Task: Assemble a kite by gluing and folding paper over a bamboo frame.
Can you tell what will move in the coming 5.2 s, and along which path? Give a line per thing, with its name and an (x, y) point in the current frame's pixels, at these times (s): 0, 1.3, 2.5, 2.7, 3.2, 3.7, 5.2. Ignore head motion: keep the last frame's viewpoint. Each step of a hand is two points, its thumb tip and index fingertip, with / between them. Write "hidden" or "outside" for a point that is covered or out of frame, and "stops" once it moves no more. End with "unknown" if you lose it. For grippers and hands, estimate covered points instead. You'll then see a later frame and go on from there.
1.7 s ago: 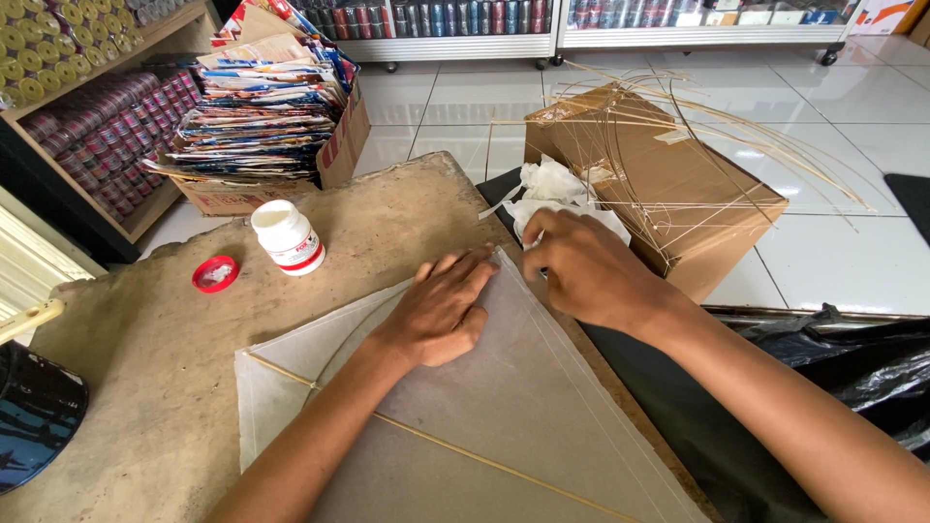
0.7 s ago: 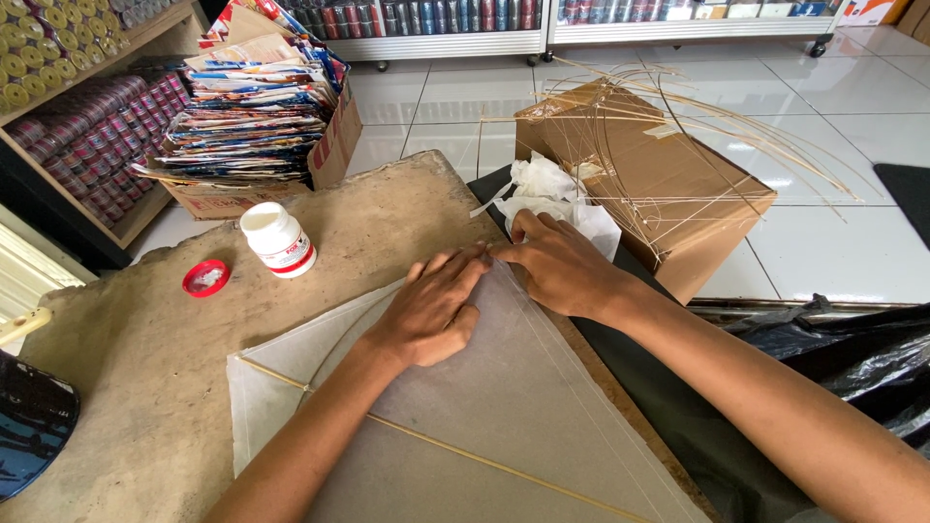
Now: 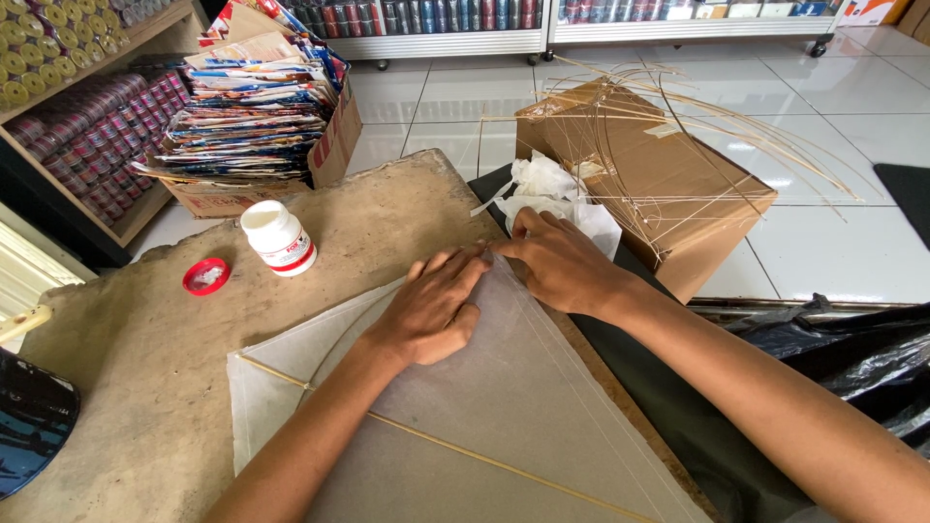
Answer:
right hand: (536, 265)/(501, 258) (529, 265)/(498, 260) (568, 294)/(537, 290) (545, 281)/(509, 266) (531, 275)/(504, 268) (515, 264)/(522, 272) (542, 328)/(533, 310)

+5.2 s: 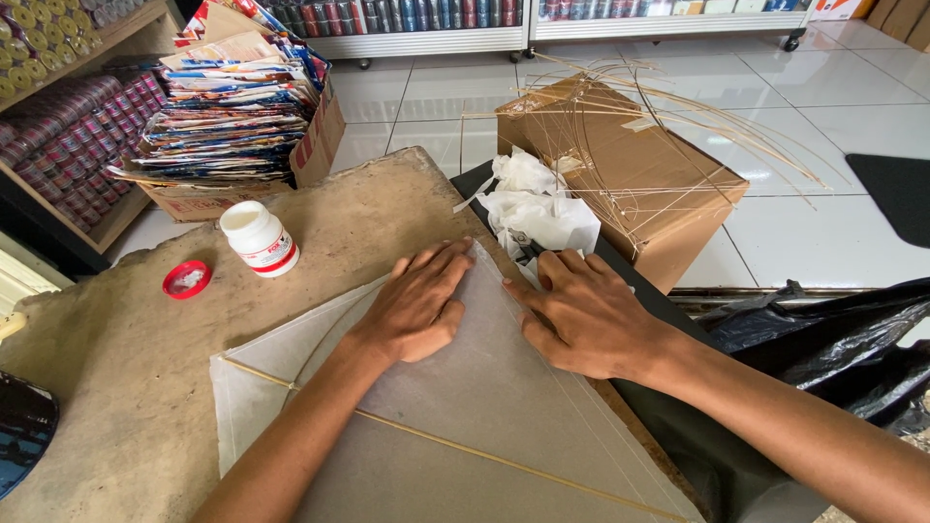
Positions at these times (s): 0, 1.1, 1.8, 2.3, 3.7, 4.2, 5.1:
left hand: (450, 305)/(471, 276) (444, 302)/(472, 269) (399, 296)/(384, 281) (382, 323)/(353, 331) (370, 338)/(353, 336) (433, 337)/(426, 308) (477, 344)/(505, 299)
right hand: (528, 318)/(519, 301) (532, 294)/(519, 283) (408, 235)/(403, 215) (295, 238)/(284, 202) (292, 244)/(280, 216) (509, 262)/(483, 247) (536, 316)/(513, 298)

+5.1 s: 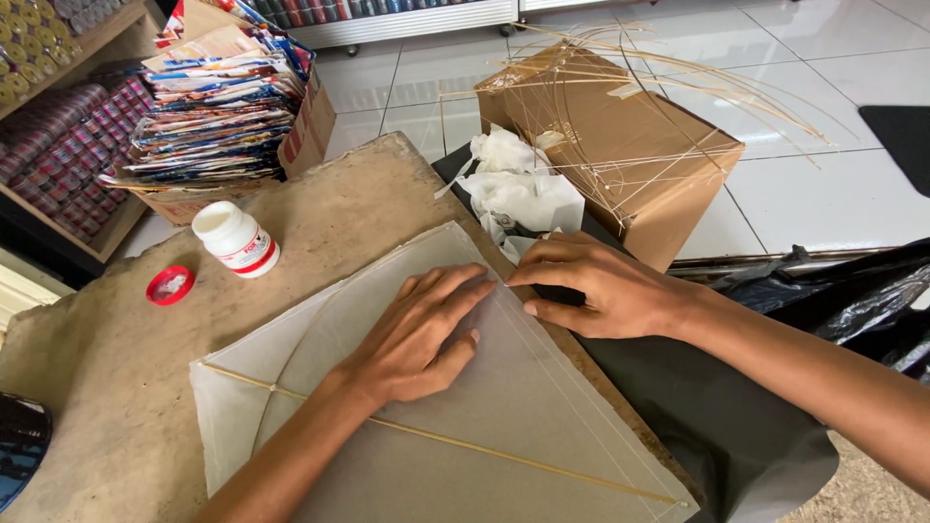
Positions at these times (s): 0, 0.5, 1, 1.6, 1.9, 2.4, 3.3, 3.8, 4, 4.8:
left hand: (471, 334)/(497, 287) (473, 338)/(499, 290) (465, 341)/(497, 291) (446, 344)/(490, 292) (443, 343)/(483, 305) stops
right hand: (528, 303)/(504, 287) (527, 320)/(503, 286) (527, 324)/(498, 282) (527, 325)/(496, 280) (528, 325)/(496, 281) (527, 325)/(497, 284) (524, 326)/(499, 289) (529, 321)/(508, 305) (535, 328)/(516, 312) (544, 313)/(500, 279)

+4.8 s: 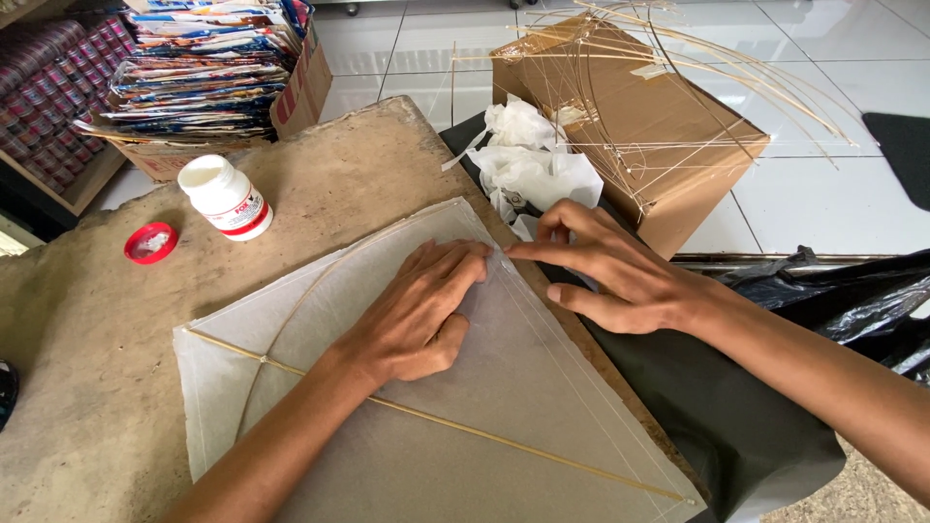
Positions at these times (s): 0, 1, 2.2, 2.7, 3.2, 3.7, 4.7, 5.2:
left hand: (444, 323)/(489, 290) (442, 321)/(488, 284) (442, 299)/(481, 260) (332, 285)/(309, 271) (282, 305)/(248, 303) (293, 309)/(253, 309) (505, 368)/(521, 305) (507, 369)/(534, 305)
right hand: (558, 296)/(513, 258) (561, 316)/(527, 295) (548, 276)/(524, 265) (328, 222)/(304, 181) (268, 227)/(263, 200) (262, 230)/(255, 193) (565, 349)/(526, 304) (574, 355)/(536, 304)

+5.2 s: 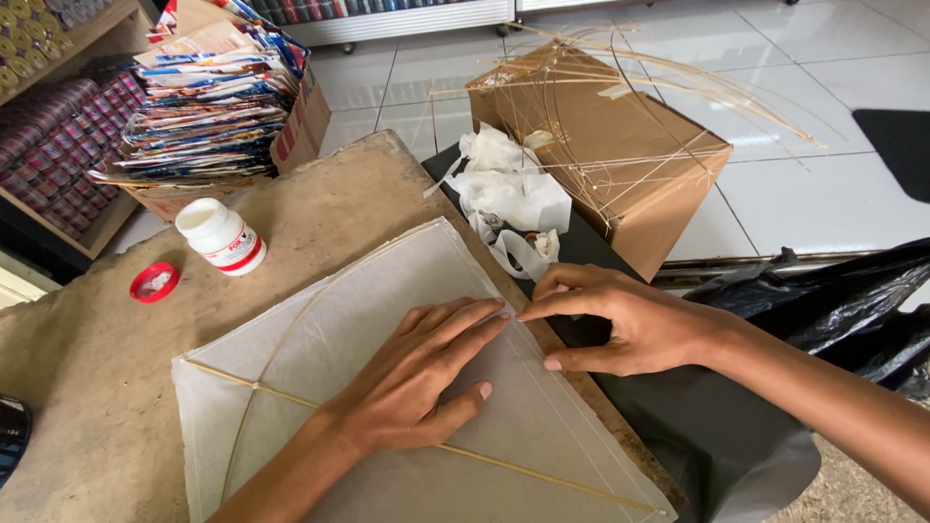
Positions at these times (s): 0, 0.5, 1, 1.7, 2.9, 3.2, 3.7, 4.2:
left hand: (486, 386)/(509, 324) (480, 387)/(514, 327) (471, 384)/(512, 328) (462, 384)/(509, 327) (451, 376)/(500, 328) (450, 379)/(499, 327) (450, 374)/(500, 325) (447, 367)/(498, 325)
right hand: (549, 369)/(511, 323) (562, 348)/(521, 337) (573, 353)/(523, 341) (568, 354)/(519, 337) (568, 388)/(548, 388) (575, 356)/(538, 359) (565, 372)/(512, 337) (573, 391)/(529, 371)

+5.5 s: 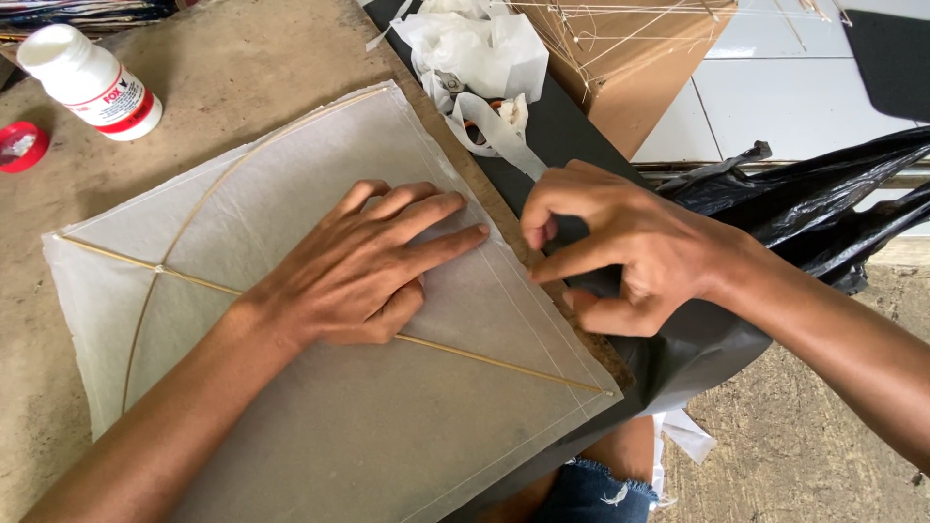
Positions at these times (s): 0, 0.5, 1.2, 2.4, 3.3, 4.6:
white paper kite with bamboo frame: (328, 315) (328, 328) (366, 330) (366, 320) (345, 344) (265, 380)
left hand: (413, 280)/(481, 235) (412, 275)/(476, 222) (359, 333)/(352, 332) (223, 305)/(235, 301) (180, 326)/(187, 305) (298, 364)/(267, 324)
right hand: (576, 298)/(540, 290) (524, 163)/(490, 161) (510, 146)/(468, 137) (422, 326)/(366, 303) (429, 283)/(363, 252) (152, 114)/(140, 70)

